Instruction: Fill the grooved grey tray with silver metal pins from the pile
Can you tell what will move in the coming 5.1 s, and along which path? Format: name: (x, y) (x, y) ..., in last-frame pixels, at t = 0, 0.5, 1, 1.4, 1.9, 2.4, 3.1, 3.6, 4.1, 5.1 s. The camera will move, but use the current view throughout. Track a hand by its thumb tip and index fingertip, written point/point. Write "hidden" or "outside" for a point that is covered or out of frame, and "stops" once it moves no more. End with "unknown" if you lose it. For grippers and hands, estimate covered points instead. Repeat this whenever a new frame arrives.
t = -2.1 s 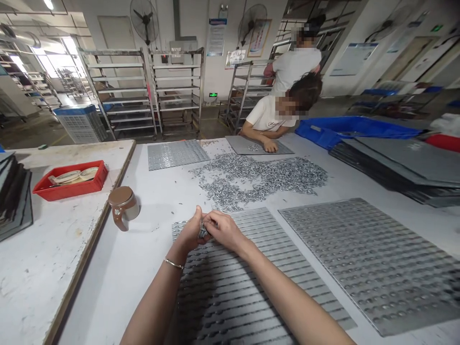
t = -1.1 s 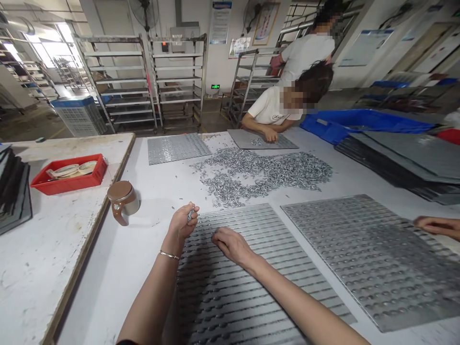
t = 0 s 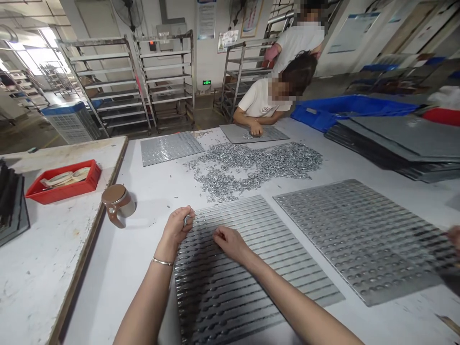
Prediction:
handful of silver metal pins: (186, 220) (197, 253) (190, 252) (189, 250) (193, 254) (200, 256) (187, 250) (199, 255) (195, 253) (204, 260)
left hand: (195, 207)/(192, 214) (208, 240)/(203, 246) (197, 236)/(196, 234) (191, 233)/(190, 238) (200, 239)/(199, 240) (213, 247)/(209, 250) (190, 233)/(191, 236) (210, 247)/(205, 251) (197, 236)/(198, 241) (222, 251)/(231, 266)
right hand: (214, 235)/(217, 241) (207, 237)/(208, 243) (215, 237)/(217, 243) (215, 240)/(215, 245) (213, 235)/(216, 241) (212, 243)/(215, 249) (216, 245)/(214, 249) (214, 250)/(212, 250) (218, 247)/(220, 252) (227, 263)/(226, 270)

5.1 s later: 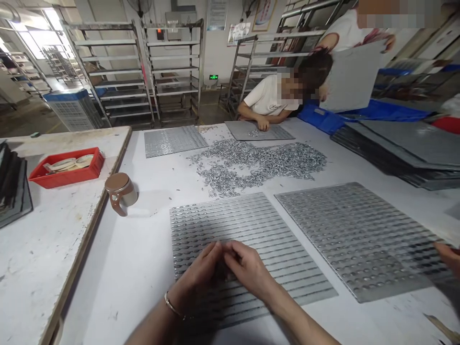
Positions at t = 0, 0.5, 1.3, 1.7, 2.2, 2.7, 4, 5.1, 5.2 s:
handful of silver metal pins: (204, 249) (209, 253) (197, 261) (208, 270) (218, 275) (209, 281) (189, 263) (190, 259) (191, 259)
left hand: (222, 241)/(229, 256) (223, 244)/(218, 252) (205, 246)/(203, 251) (222, 261)/(220, 277) (226, 278)/(223, 297) (230, 290)/(219, 297) (199, 250)/(199, 246) (193, 242)/(193, 243) (194, 241)/(195, 245)
right hand: (225, 253)/(224, 259) (226, 245)/(224, 250) (217, 244)/(216, 243) (224, 268)/(216, 266) (224, 282)/(218, 279) (222, 283)/(225, 285) (221, 256)/(216, 259) (221, 254)/(220, 261) (222, 256)/(220, 262)

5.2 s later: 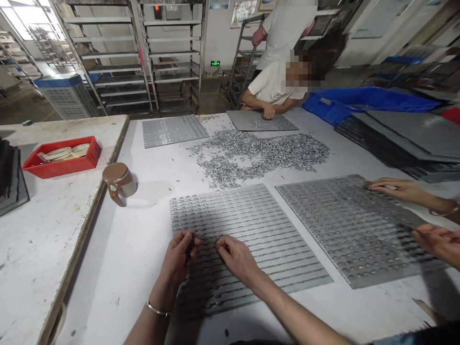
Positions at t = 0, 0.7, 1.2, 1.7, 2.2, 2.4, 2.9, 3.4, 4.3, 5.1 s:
handful of silver metal pins: (190, 248) (210, 263) (194, 252) (194, 255) (209, 263) (199, 257) (189, 253) (209, 259) (190, 252) (207, 257)
left hand: (193, 232)/(194, 235) (223, 254)/(218, 264) (200, 237)/(201, 236) (208, 242)/(205, 247) (222, 254)/(218, 262) (208, 244)/(208, 243) (195, 233)/(194, 240) (221, 252)/(218, 259) (195, 236)/(195, 230) (223, 257)/(217, 259)
right hand: (220, 245)/(218, 251) (226, 263)/(226, 267) (224, 250)/(224, 257) (221, 250)/(221, 250) (225, 256)/(224, 258) (230, 247)/(225, 247) (224, 257)/(220, 262) (224, 257)/(221, 257) (228, 259)/(225, 262) (226, 259)/(226, 262)

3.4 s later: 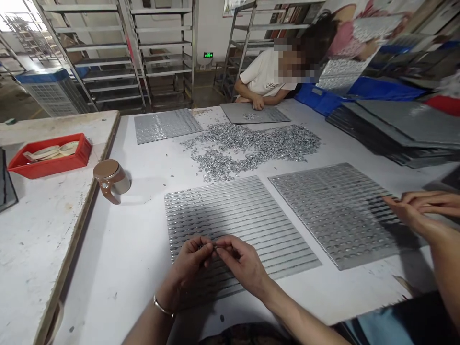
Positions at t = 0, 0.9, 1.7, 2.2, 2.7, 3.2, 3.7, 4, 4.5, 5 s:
handful of silver metal pins: (203, 251) (185, 245) (201, 249) (192, 248) (193, 249) (207, 252) (197, 250) (210, 259) (217, 263) (210, 259)
left hand: (214, 244)/(212, 251) (189, 229)/(190, 224) (217, 249)/(211, 251) (199, 233)/(202, 230) (202, 236)/(203, 235) (223, 251)/(215, 256) (204, 237)/(206, 236) (204, 234)/(219, 239) (216, 243)/(226, 258) (227, 257)/(220, 266)
right hand: (218, 248)/(216, 248) (222, 250)/(219, 253) (220, 250)/(220, 253) (223, 252)/(223, 256) (223, 262)/(218, 258) (224, 255)/(224, 259) (223, 265)/(223, 266) (226, 254)/(220, 254) (228, 264)/(228, 270) (226, 254)/(227, 259)

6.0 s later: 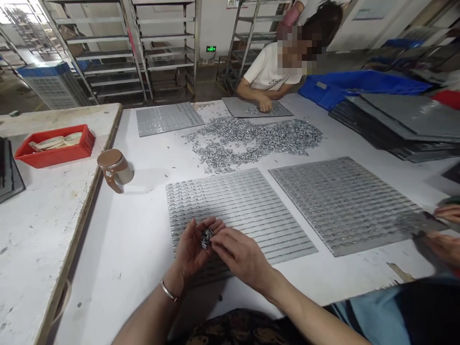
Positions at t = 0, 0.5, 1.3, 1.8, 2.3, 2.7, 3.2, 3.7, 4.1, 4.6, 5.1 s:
handful of silver metal pins: (206, 238) (209, 240) (212, 247) (199, 235) (207, 237) (211, 239) (210, 239) (193, 228) (193, 227) (203, 196) (183, 168)
left hand: (198, 217)/(213, 220) (205, 222)/(217, 231) (227, 242)/(222, 255) (203, 222)/(205, 222) (198, 217)/(216, 222) (199, 219)/(218, 229) (198, 219)/(214, 226) (185, 211)/(196, 215) (196, 212)/(199, 211) (213, 192)/(217, 189) (187, 164)/(186, 158)
right hand: (217, 246)/(212, 246) (219, 244)/(215, 249) (228, 246)/(225, 245) (226, 263)/(226, 270) (223, 247)/(218, 248) (215, 254)/(208, 252) (229, 253)/(219, 246) (226, 268)/(226, 275) (227, 245)/(226, 247) (210, 190)/(207, 193) (210, 171)/(209, 173)

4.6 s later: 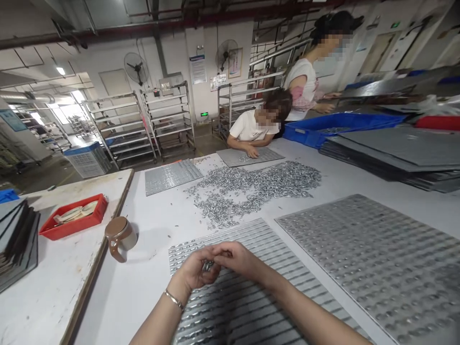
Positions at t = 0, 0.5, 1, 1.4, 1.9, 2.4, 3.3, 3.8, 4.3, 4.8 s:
handful of silver metal pins: (208, 265) (187, 228) (178, 232) (179, 234) (189, 236) (192, 238) (192, 236) (199, 236) (202, 240) (193, 234)
left hand: (217, 260)/(222, 254) (191, 224)/(190, 217) (179, 222)/(178, 221) (182, 223)/(181, 220) (191, 223)/(190, 224) (200, 225)/(199, 232) (195, 226)/(191, 222) (199, 225)/(199, 225) (207, 229)/(206, 230) (194, 227)/(192, 224)
right hand: (213, 258)/(211, 262) (215, 229)/(214, 231) (218, 241)/(215, 245) (214, 235)/(214, 241) (213, 240)/(211, 241) (210, 233)/(211, 235) (214, 243)/(215, 247) (208, 233)/(205, 233) (207, 229)/(208, 234) (216, 245)/(216, 247)

